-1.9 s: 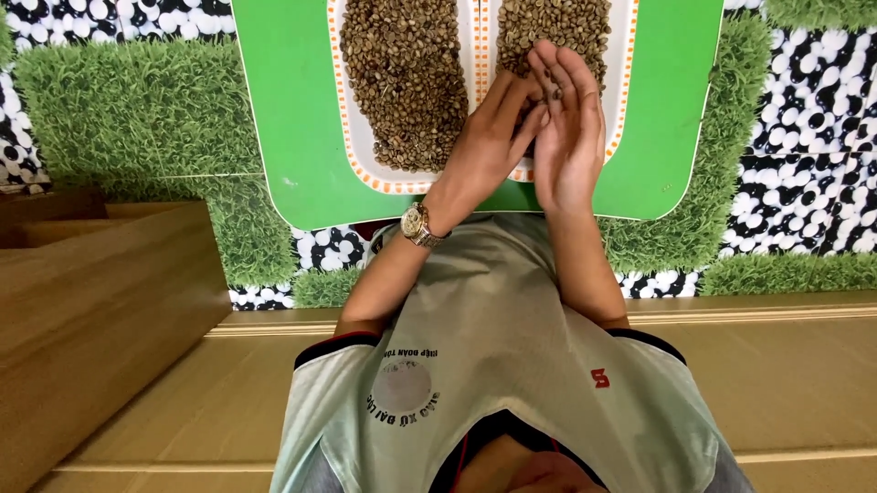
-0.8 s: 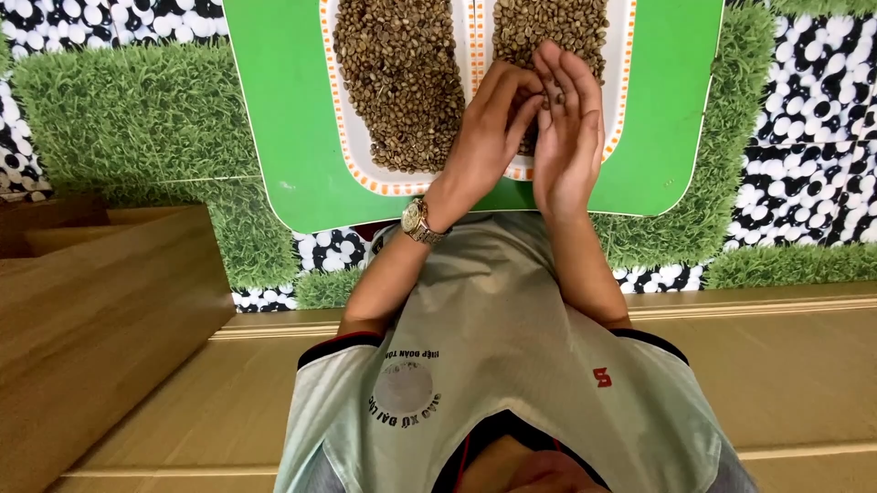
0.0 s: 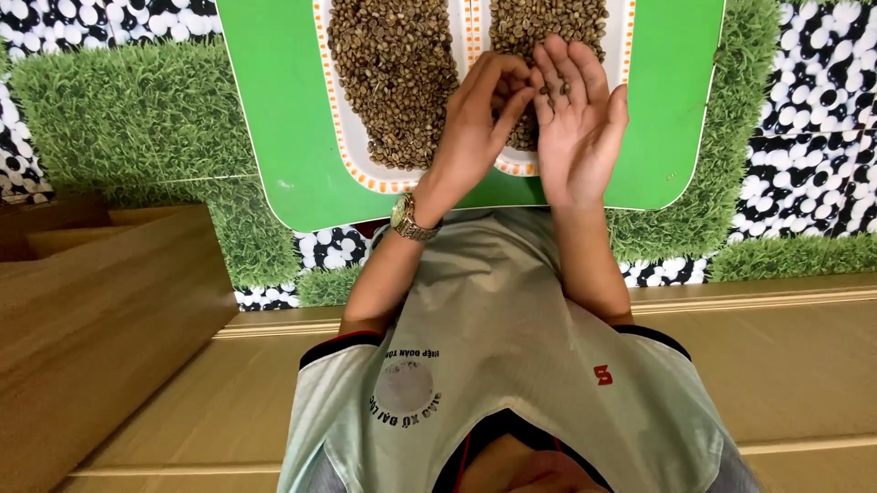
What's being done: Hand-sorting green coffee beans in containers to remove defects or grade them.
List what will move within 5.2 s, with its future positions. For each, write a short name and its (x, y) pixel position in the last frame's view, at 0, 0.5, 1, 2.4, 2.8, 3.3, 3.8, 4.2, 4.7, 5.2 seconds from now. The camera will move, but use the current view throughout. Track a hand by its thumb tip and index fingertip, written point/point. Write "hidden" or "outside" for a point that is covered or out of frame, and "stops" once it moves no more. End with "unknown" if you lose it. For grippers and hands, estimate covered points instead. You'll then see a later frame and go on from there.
left hand: (531, 95)/(530, 73) (502, 85)/(503, 73) (506, 96)/(522, 74) outside (341, 44)/(353, 13) (340, 41)/(355, 14) (346, 43)/(360, 3) (362, 45)/(370, 20) (371, 48)/(383, 26) (378, 79)/(375, 44)
right hand: (623, 89)/(575, 46) (600, 79)/(567, 76) (561, 96)/(566, 88) (538, 102)/(539, 92) (531, 108)/(534, 98) (528, 112)/(529, 103) (522, 116)/(525, 107) (520, 124)/(519, 115) (524, 127)/(525, 116) (525, 146)/(532, 130)

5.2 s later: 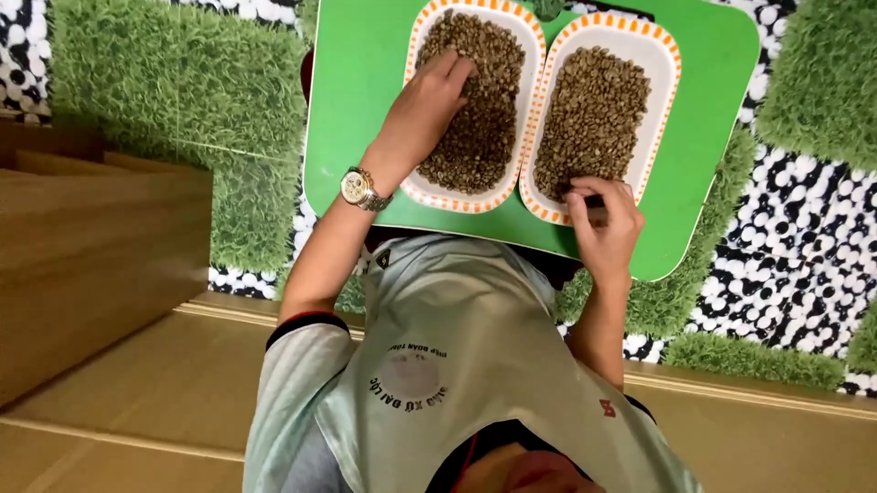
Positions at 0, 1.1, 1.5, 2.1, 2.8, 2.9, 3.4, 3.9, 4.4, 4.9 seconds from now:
left hand: (458, 103)/(470, 74) (446, 97)/(469, 78) (459, 99)/(473, 81) (527, 179)/(539, 176) (535, 178)/(552, 168) (533, 182)/(546, 170) (528, 174)/(539, 164) (543, 172)/(552, 167) (575, 171)/(585, 176) (558, 153)/(580, 147)
right hand: (569, 193)/(578, 181) (560, 194)/(568, 186) (555, 191)/(562, 185) (526, 187)/(536, 181) (540, 178)/(543, 179) (543, 177)/(543, 178) (533, 175)/(532, 173) (541, 187)/(545, 179) (588, 182)/(596, 185) (600, 169)/(611, 174)

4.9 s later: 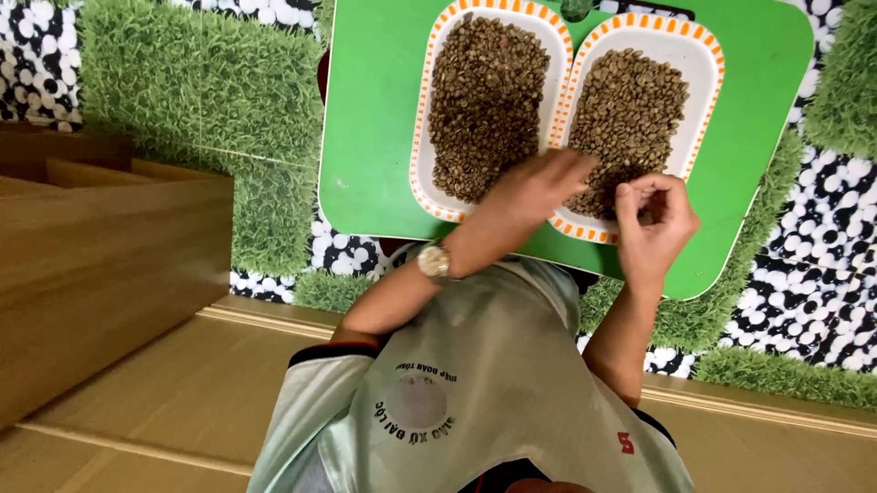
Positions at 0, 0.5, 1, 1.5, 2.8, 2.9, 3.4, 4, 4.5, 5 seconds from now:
left hand: (577, 170)/(600, 164) (496, 143)/(486, 123) (491, 137)/(489, 126) (488, 137)/(487, 128) (574, 198)/(586, 193) (585, 196)/(597, 189) (588, 197)/(597, 190) (581, 194)/(596, 181) (578, 190)/(602, 176) (578, 190)/(606, 173)
right hand: (625, 180)/(636, 185) (615, 174)/(620, 181) (608, 174)/(610, 179) (600, 176)/(602, 181) (595, 180)/(586, 178) (607, 180)/(592, 177) (604, 182)/(592, 178) (586, 184)/(594, 165) (583, 184)/(588, 163) (593, 179)/(594, 161)

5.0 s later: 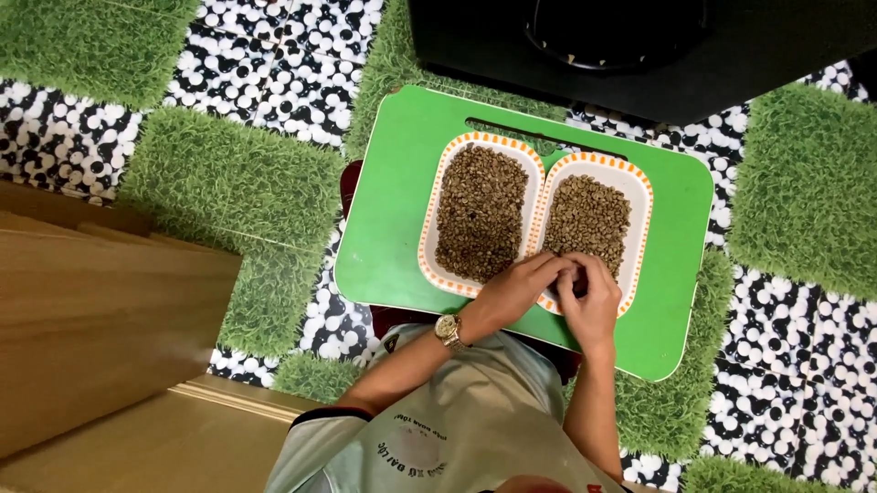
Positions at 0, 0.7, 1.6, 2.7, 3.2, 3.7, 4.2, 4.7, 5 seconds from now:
left hand: (553, 276)/(572, 264) (561, 280)/(575, 261) (593, 297)/(602, 282) (595, 302)/(601, 286) (597, 301)/(601, 284) (588, 298)/(597, 286) (469, 223)/(474, 207) (466, 231)/(471, 215) (467, 231)/(472, 217)
right hand: (565, 271)/(564, 257) (574, 270)/(581, 262) outside (718, 298)/(753, 273) unknown

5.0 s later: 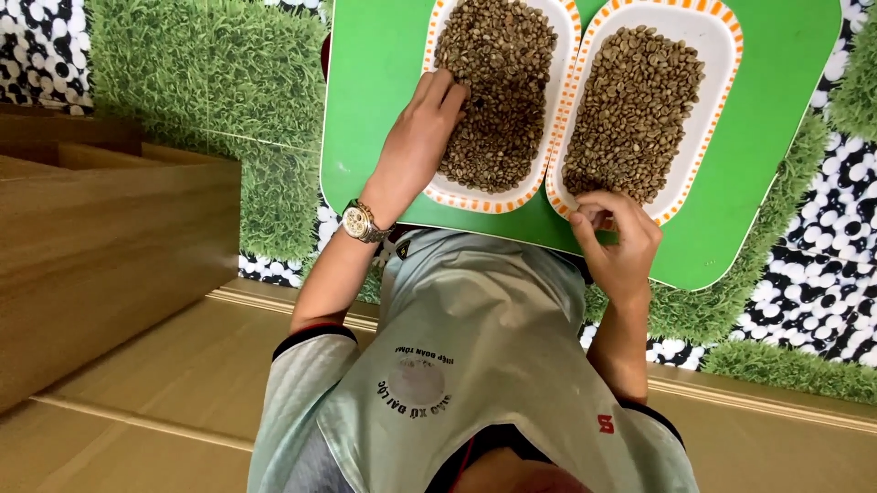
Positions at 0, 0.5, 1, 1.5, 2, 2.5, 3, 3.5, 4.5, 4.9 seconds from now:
left hand: (457, 114)/(462, 92) (448, 108)/(468, 79) (459, 104)/(475, 74) (461, 98)/(477, 80) (464, 88)/(483, 79) (490, 144)/(504, 136) (492, 150)/(496, 143) (490, 149)/(499, 141) (500, 156)/(514, 141) (512, 155)/(522, 143)
right hand: (573, 211)/(583, 196) (562, 210)/(570, 200) (563, 213)/(568, 202) (559, 214)/(566, 202) (562, 210)/(563, 202) (543, 176)/(550, 152) (505, 150)/(494, 121) (507, 146)/(496, 120) (518, 149)/(515, 118) (527, 145)/(524, 127)

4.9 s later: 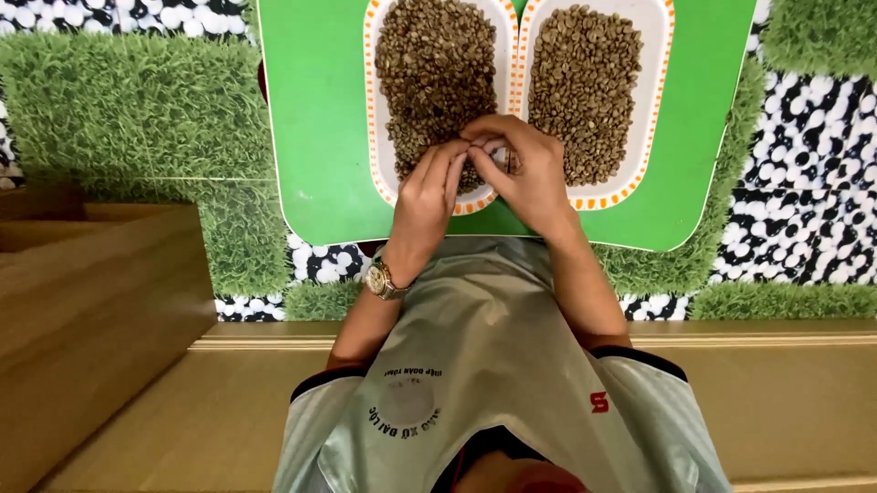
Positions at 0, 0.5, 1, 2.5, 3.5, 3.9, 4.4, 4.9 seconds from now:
left hand: (462, 155)/(469, 142) (463, 157)/(469, 147) (461, 174)/(470, 161) (518, 279)/(529, 264) (505, 247)/(514, 238) (502, 238)/(506, 232) (502, 236)/(502, 240) (501, 242)/(508, 227)
right hand: (475, 143)/(468, 126) (545, 126)/(545, 117) (475, 170)/(476, 152) (624, 150)/(631, 146) (598, 148)/(604, 142) (593, 151)/(598, 144) stops

